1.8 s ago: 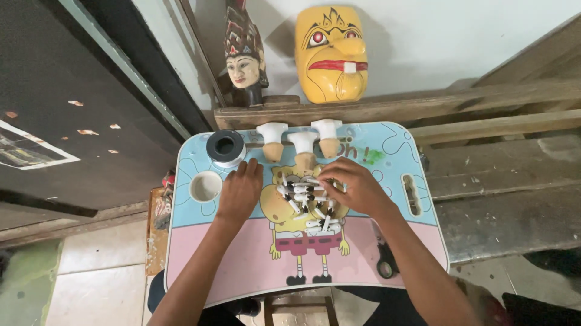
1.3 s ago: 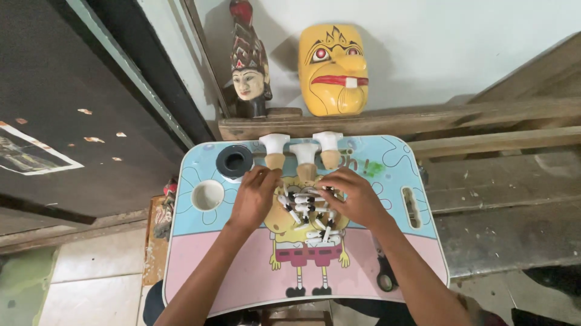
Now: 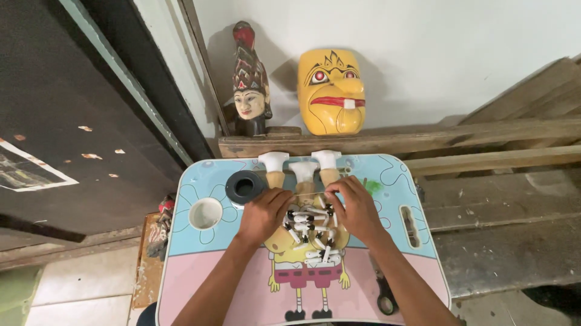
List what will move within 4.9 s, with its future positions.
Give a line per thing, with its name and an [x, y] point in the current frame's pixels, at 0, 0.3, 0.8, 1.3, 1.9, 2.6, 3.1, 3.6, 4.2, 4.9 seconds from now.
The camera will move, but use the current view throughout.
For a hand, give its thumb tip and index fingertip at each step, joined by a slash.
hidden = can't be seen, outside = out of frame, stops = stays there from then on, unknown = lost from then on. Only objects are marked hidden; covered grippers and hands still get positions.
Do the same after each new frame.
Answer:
black-handled scissors: [385, 292] [385, 292] [385, 292] [385, 292] [385, 292] [385, 292] [385, 292] [385, 292] [343, 228] [347, 224]
thin silver wire: [310, 193] [311, 188] [313, 184] [311, 181] stops
left hand: [291, 199]/[292, 196] [286, 193]/[287, 190] [286, 189]/[287, 188] [282, 185]/[283, 183] stops
right hand: [327, 194]/[328, 193] [336, 188]/[337, 187] [340, 185]/[342, 185] [341, 183]/[343, 183] [342, 182]/[344, 181] [343, 180]/[346, 180] [362, 171]/[354, 163] [364, 262]/[364, 243] [347, 238]/[351, 226] [350, 232]/[351, 221]

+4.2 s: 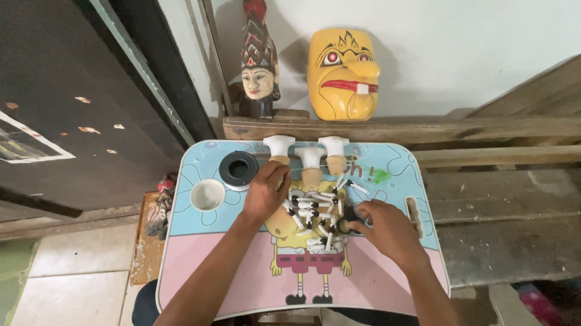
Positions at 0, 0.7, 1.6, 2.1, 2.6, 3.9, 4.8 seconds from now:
black-handled scissors: [350, 217] [354, 213] [314, 203] [309, 200] stops
right hand: [353, 227]/[358, 215] [357, 222]/[358, 211] [310, 208]/[307, 181] [305, 208]/[303, 179] stops

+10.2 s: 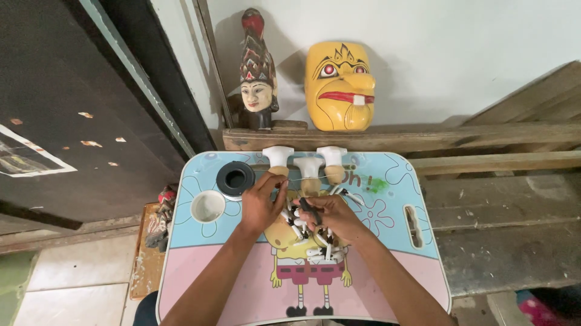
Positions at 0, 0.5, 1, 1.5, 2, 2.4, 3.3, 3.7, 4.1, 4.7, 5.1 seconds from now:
black-handled scissors: [307, 208] [307, 209] [306, 208] [312, 203] [324, 194] [333, 190] [361, 176] stops
thin silver wire: [315, 177] [315, 178] [312, 182] [310, 187] [307, 192] [311, 190] [317, 174] stops
left hand: [285, 182]/[287, 182] [284, 182]/[286, 181] [285, 183]/[288, 182] [288, 184]/[291, 183] [298, 196]/[301, 194] [294, 192]/[300, 191] [282, 176]/[284, 176] stops
right hand: [298, 217]/[295, 207] [296, 217]/[293, 213] [296, 218]/[294, 210] [300, 216]/[303, 195] [306, 199]/[317, 190] [317, 192]/[328, 184] [348, 177]/[359, 173] stops

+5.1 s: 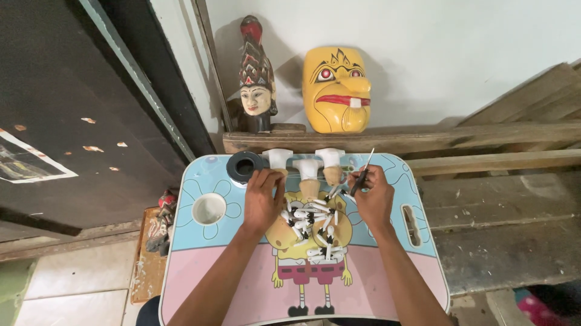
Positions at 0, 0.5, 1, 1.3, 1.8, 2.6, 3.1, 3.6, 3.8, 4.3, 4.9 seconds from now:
black-handled scissors: [361, 177] [344, 191] [302, 207] [301, 206] [299, 207] [301, 209] [302, 209] [302, 209] [304, 207] [317, 192] [324, 185]
thin silver wire: [317, 174] [314, 177] [316, 178] [315, 178] [316, 179] [316, 179] hidden hidden hidden hidden [307, 186]
left hand: [283, 177]/[283, 180] [284, 179]/[284, 179] [285, 179]/[286, 180] [284, 180]/[285, 181] [285, 181]/[286, 181] [285, 182]/[286, 183] [284, 181]/[285, 181] [282, 180]/[283, 180] [281, 178]/[282, 180] [296, 192]/[299, 190] [295, 189]/[300, 187]
right hand: [348, 180]/[360, 172] [323, 196]/[331, 181] [286, 214]/[287, 202] [286, 215]/[288, 200] [285, 216]/[287, 203] [284, 217]/[286, 207] [288, 218]/[289, 206] [288, 217]/[289, 204] [289, 218]/[290, 201] [300, 194]/[308, 183] [311, 189]/[315, 180]

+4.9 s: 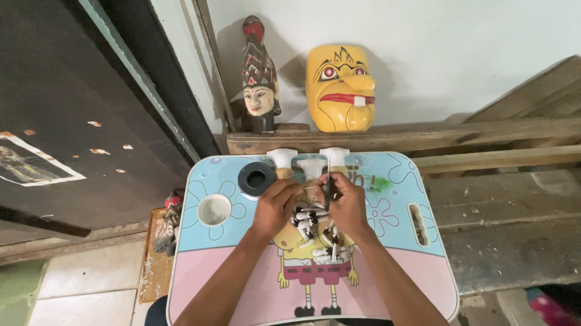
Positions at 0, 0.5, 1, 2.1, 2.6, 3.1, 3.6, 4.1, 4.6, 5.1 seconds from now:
black-handled scissors: [328, 186] [344, 179] [353, 176] [357, 176] [355, 175] [360, 174] [324, 206] [313, 209] stops
thin silver wire: [310, 187] [316, 179] [320, 179] stops
left hand: [299, 190]/[304, 188] [296, 186]/[298, 185] stops
right hand: [315, 190]/[319, 180] [333, 180]/[338, 173] [344, 180]/[348, 171] [351, 180]/[354, 171] [349, 180]/[353, 170] [350, 176]/[356, 166] [306, 216]/[308, 203] [294, 215]/[296, 203] stops

